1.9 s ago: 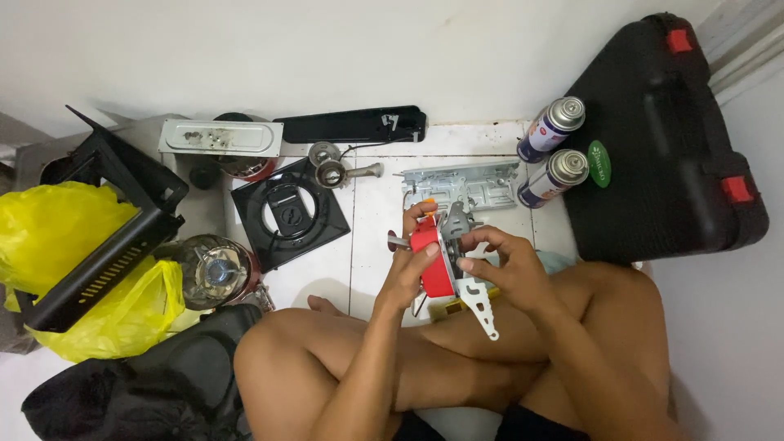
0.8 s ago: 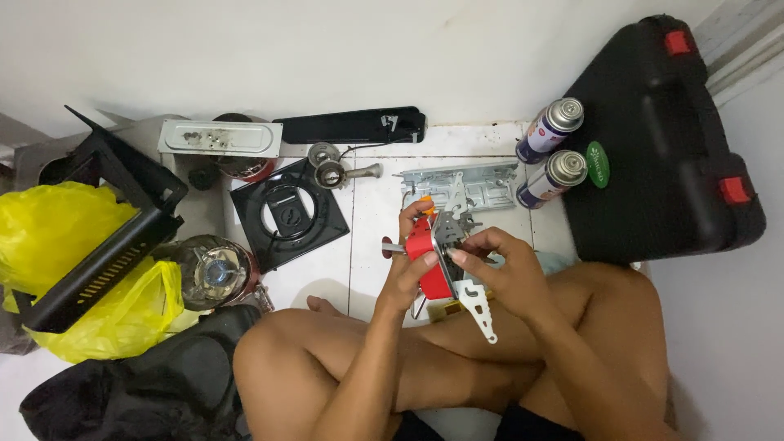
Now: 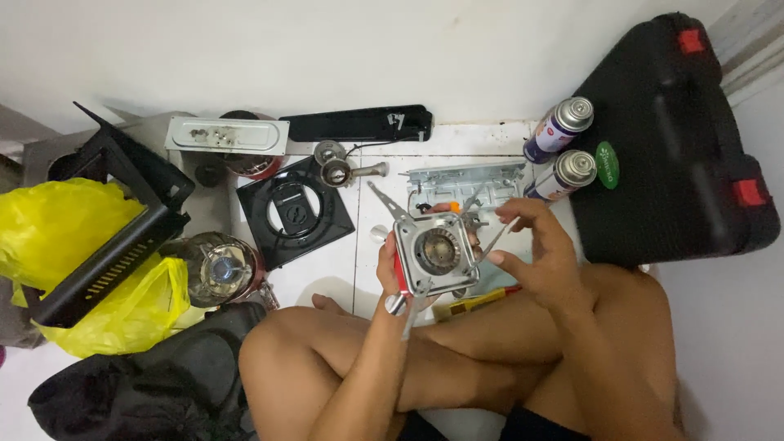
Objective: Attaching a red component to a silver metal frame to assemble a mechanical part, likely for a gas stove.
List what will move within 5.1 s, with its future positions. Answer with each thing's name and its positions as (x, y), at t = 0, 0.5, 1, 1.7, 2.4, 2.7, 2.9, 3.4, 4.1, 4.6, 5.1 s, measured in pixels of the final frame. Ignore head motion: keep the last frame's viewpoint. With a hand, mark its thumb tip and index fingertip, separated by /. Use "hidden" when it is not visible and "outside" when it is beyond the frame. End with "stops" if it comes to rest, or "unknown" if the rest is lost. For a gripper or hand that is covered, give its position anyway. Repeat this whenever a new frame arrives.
red and silver folding camping stove: (434, 252) (420, 241) (442, 251) (447, 253) (437, 254) (433, 257) (433, 261) (430, 261) (444, 263) stops
left hand: (390, 238)/(447, 204) (386, 237)/(401, 194) (436, 249)/(425, 196) (435, 245)/(427, 197) (431, 256)/(422, 197) (422, 257)/(421, 200) (419, 256)/(421, 204) (415, 255)/(427, 207) (437, 256)/(436, 209) (437, 255)/(438, 212) (444, 255)/(442, 206)
right hand: (484, 254)/(499, 212) (464, 284)/(473, 241) (457, 251)/(459, 238) (464, 265)/(462, 238) (450, 259)/(455, 249) (442, 264)/(451, 249) (441, 265)/(449, 251) (439, 275)/(453, 250) (458, 264)/(468, 258) (453, 287)/(469, 251) (466, 261)/(469, 257)

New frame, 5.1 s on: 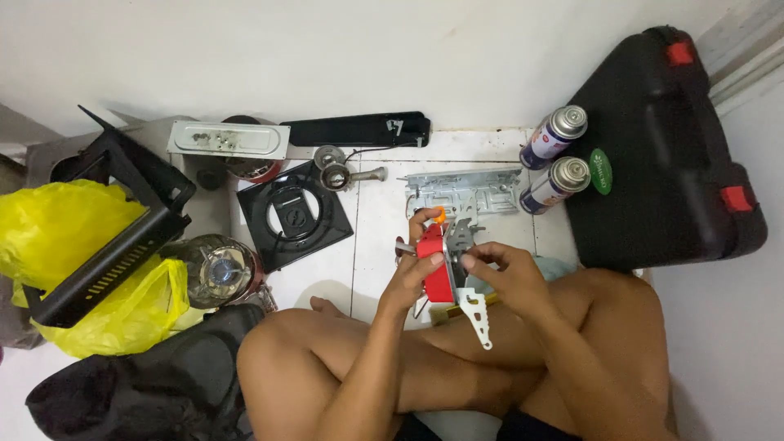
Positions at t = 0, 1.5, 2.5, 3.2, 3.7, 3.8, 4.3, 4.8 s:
right hand: (464, 261)/(467, 258) (463, 275)/(465, 244) (457, 269)/(468, 257) (461, 265)/(469, 262) (458, 262)/(462, 244) (459, 261)/(462, 245) (469, 249)/(471, 261) (471, 241)/(469, 259)

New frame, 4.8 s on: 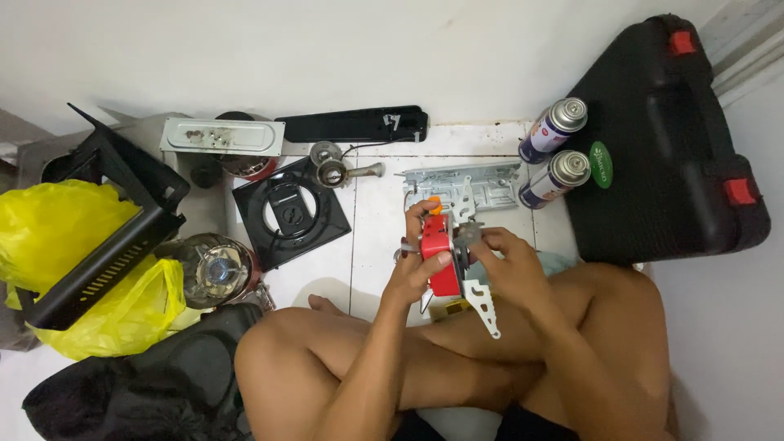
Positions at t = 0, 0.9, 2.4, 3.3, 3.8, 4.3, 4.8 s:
red and silver folding camping stove: (448, 256) (424, 238) (443, 255) (435, 255) (442, 262) stops
left hand: (448, 253)/(434, 201) (388, 214)/(438, 200) (454, 264)/(419, 244) (417, 254)/(424, 247) (421, 267)/(436, 259) (401, 270)/(424, 270) (412, 267)/(437, 274)
right hand: (473, 238)/(471, 256) (498, 242)/(498, 218) (439, 281)/(466, 219) (436, 298)/(460, 228) (428, 308)/(448, 226) (430, 306)/(449, 228) (432, 298)/(454, 229)

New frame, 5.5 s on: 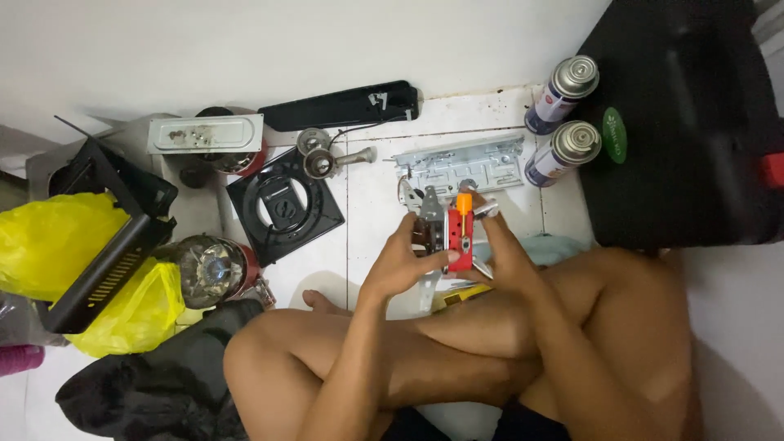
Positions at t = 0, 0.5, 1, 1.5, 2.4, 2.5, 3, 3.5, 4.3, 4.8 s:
red and silver folding camping stove: (452, 239) (440, 229) (436, 220) (432, 210) (438, 232) (439, 239) (456, 249) (466, 226) (440, 245) (458, 250)
left hand: (460, 255)/(418, 218) (458, 265)/(410, 201) (450, 255)/(402, 193) (447, 241)/(395, 189) (446, 268)/(412, 201) (443, 273)/(418, 205) (445, 284)/(455, 220) (389, 235)/(392, 209) (408, 268)/(426, 241) (457, 274)/(461, 243)
right hand: (445, 283)/(462, 200) (458, 251)/(471, 209) (461, 241)/(465, 237) (459, 252)/(454, 241) (475, 256)/(465, 217) (483, 250)/(472, 222) (469, 244)/(467, 224) (473, 229)/(476, 204) (458, 250)/(466, 235) (460, 267)/(481, 236)

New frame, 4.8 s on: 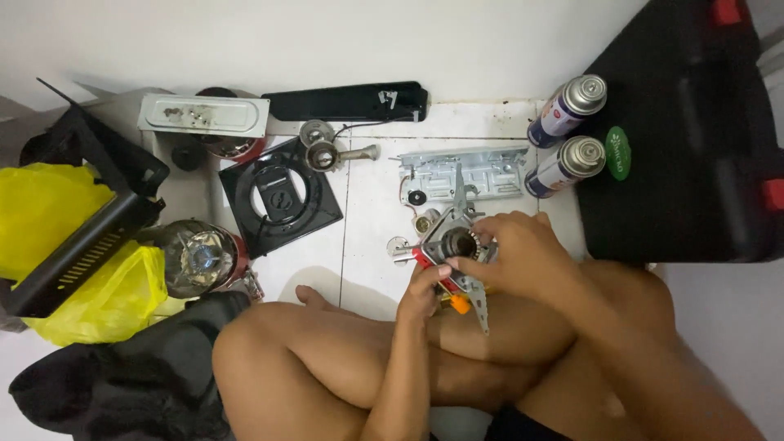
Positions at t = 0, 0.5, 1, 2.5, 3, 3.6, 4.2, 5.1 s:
red and silver folding camping stove: (450, 249) (457, 252) (456, 253) (462, 250) (464, 248) (458, 241) (470, 266) (476, 275)
left hand: (444, 274)/(448, 243) (453, 287)/(462, 256) (455, 284)/(466, 255) (465, 269)/(477, 244) (475, 285)/(481, 260) (488, 274)/(480, 244) (513, 319)/(512, 299) (526, 337)/(521, 307)
right hand: (456, 264)/(477, 235) (464, 271)/(470, 242) (467, 272)/(472, 238) (489, 257)/(482, 232) (482, 234)/(494, 237) (507, 225)/(495, 221) (508, 251)/(488, 226) (508, 265)/(491, 227)

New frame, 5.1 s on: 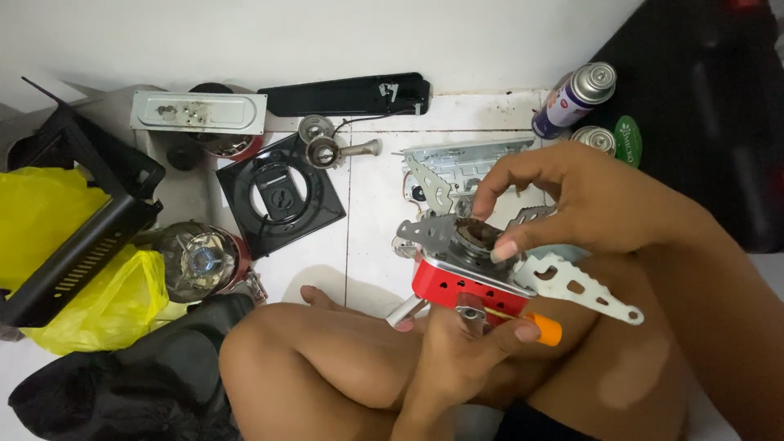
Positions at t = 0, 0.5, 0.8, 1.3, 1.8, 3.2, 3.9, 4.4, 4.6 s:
red and silver folding camping stove: (473, 271) (473, 274) (471, 267) (443, 258) (450, 256) stops
left hand: (525, 329)/(518, 300) (526, 335)/(515, 306) (524, 334)/(514, 280) (467, 313)/(466, 253) (473, 313)/(473, 276) (485, 310)/(480, 271) (478, 313)/(474, 271) (478, 307)/(473, 260) (473, 307)/(467, 265)
right hand: (505, 259)/(485, 221) (510, 267)/(478, 218) (487, 258)/(489, 226) (470, 261)/(482, 233) (486, 267)/(479, 238) (478, 261)/(477, 236) (479, 276)/(464, 227) (474, 267)/(458, 222) (475, 249)/(481, 227)

